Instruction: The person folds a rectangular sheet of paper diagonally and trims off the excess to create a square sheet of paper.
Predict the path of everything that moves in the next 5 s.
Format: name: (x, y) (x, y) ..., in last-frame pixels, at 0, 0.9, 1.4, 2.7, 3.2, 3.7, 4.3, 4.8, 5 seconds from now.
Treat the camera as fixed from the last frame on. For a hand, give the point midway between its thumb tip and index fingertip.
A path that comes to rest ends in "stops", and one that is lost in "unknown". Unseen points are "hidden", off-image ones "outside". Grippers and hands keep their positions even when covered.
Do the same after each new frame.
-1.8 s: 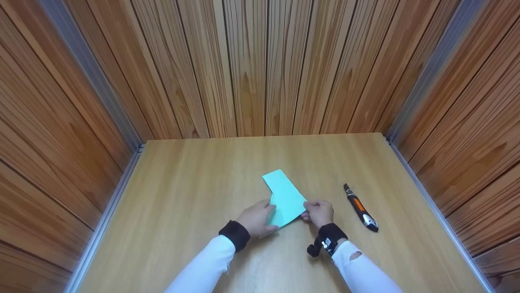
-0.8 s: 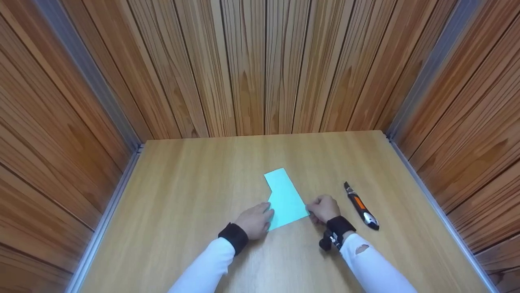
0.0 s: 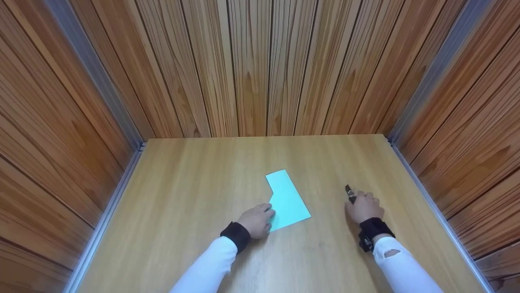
black and orange utility knife: (358, 203) (359, 205) (341, 207) (327, 223) (325, 222) (323, 219) (322, 218) (319, 217) (318, 216)
left hand: (277, 219) (277, 220) (276, 220) (274, 221) (274, 221) (274, 221) (286, 212) (289, 223) (288, 222)
right hand: (357, 201) (360, 209) (342, 209) (328, 229) (326, 229) (325, 225) (325, 225) (321, 220) (321, 219)

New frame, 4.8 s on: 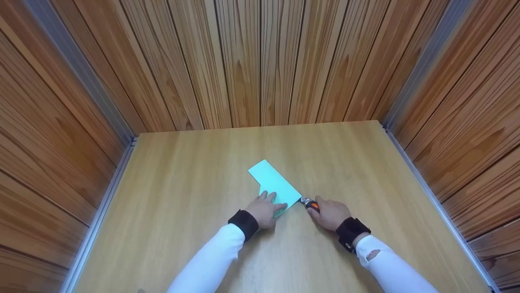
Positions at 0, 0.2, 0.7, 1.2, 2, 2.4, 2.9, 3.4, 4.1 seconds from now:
black and orange utility knife: (314, 206) (313, 205) (317, 205) (318, 202) (308, 213) (305, 214) (307, 213) (306, 210) (305, 208)
left hand: (285, 213) (284, 212) (284, 212) (285, 212) (273, 215) (281, 204) stops
right hand: (317, 208) (316, 208) (318, 210) (318, 208) (309, 218) (306, 220) (310, 219) (308, 216) (306, 212)

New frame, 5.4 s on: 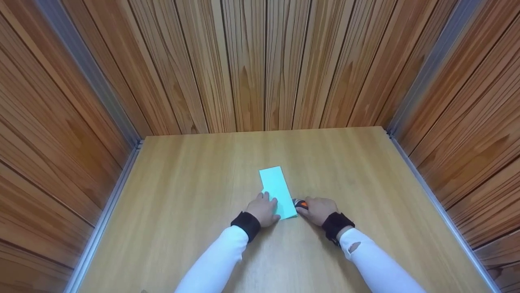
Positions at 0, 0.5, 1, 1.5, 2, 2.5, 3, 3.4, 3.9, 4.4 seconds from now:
mint green folded paper sheet: (275, 201) (275, 204) (275, 212) stops
black and orange utility knife: (305, 204) (306, 207) (308, 217) (309, 220) (309, 219) (306, 216) (306, 215) (306, 214) stops
left hand: (282, 208) (282, 210) (282, 219) stops
right hand: (306, 209) (307, 212) (310, 222) (309, 223) (309, 222) (308, 222) (308, 221) (308, 219) stops

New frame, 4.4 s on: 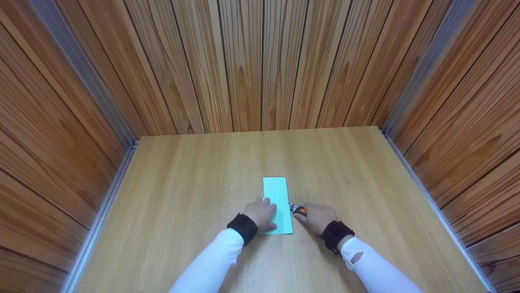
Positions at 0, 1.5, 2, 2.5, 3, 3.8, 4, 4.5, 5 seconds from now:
mint green folded paper sheet: (273, 214) (274, 214) (274, 214) (273, 217) (275, 228) stops
left hand: (280, 217) (281, 217) (280, 218) (281, 221) (283, 230) (284, 220) stops

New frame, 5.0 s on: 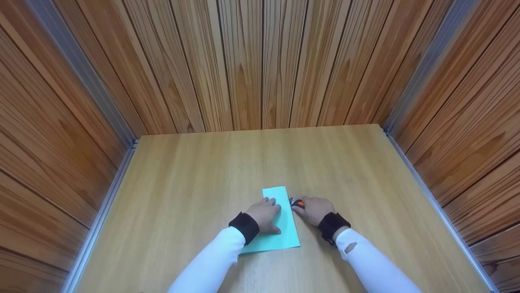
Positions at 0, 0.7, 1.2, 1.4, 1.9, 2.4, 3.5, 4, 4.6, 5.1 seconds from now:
black and orange utility knife: (301, 203) (300, 201) (299, 199) (300, 198) (298, 197) (298, 195) (323, 188) (357, 191) stops
right hand: (302, 207) (302, 205) (301, 203) (301, 204) (301, 201) (300, 200) (327, 190) (360, 194) stops

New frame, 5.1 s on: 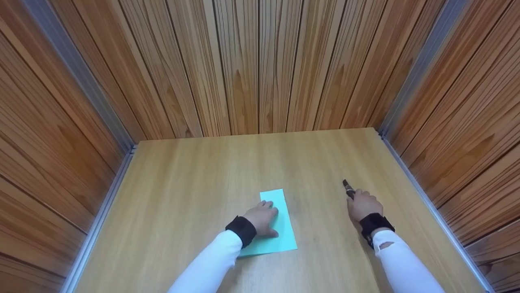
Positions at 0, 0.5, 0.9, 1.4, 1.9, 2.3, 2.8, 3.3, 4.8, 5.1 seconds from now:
mint green folded paper sheet: (273, 230) (273, 230) (271, 232) (269, 233) (273, 225) (277, 221) (279, 214) (278, 213) (273, 210) (275, 200)
mint green rectangular paper strip: (280, 219) (280, 219) (280, 219) (278, 218) (284, 211) (299, 204) (318, 203) stops
left hand: (283, 222) (281, 222) (269, 233) (267, 241) (271, 235) (272, 232) (274, 224) (271, 224) (262, 207) (260, 197)
right hand: (357, 199) (323, 188) (295, 201) (275, 222) (282, 218) (296, 211) (314, 208) (313, 204) (293, 203) (297, 196)

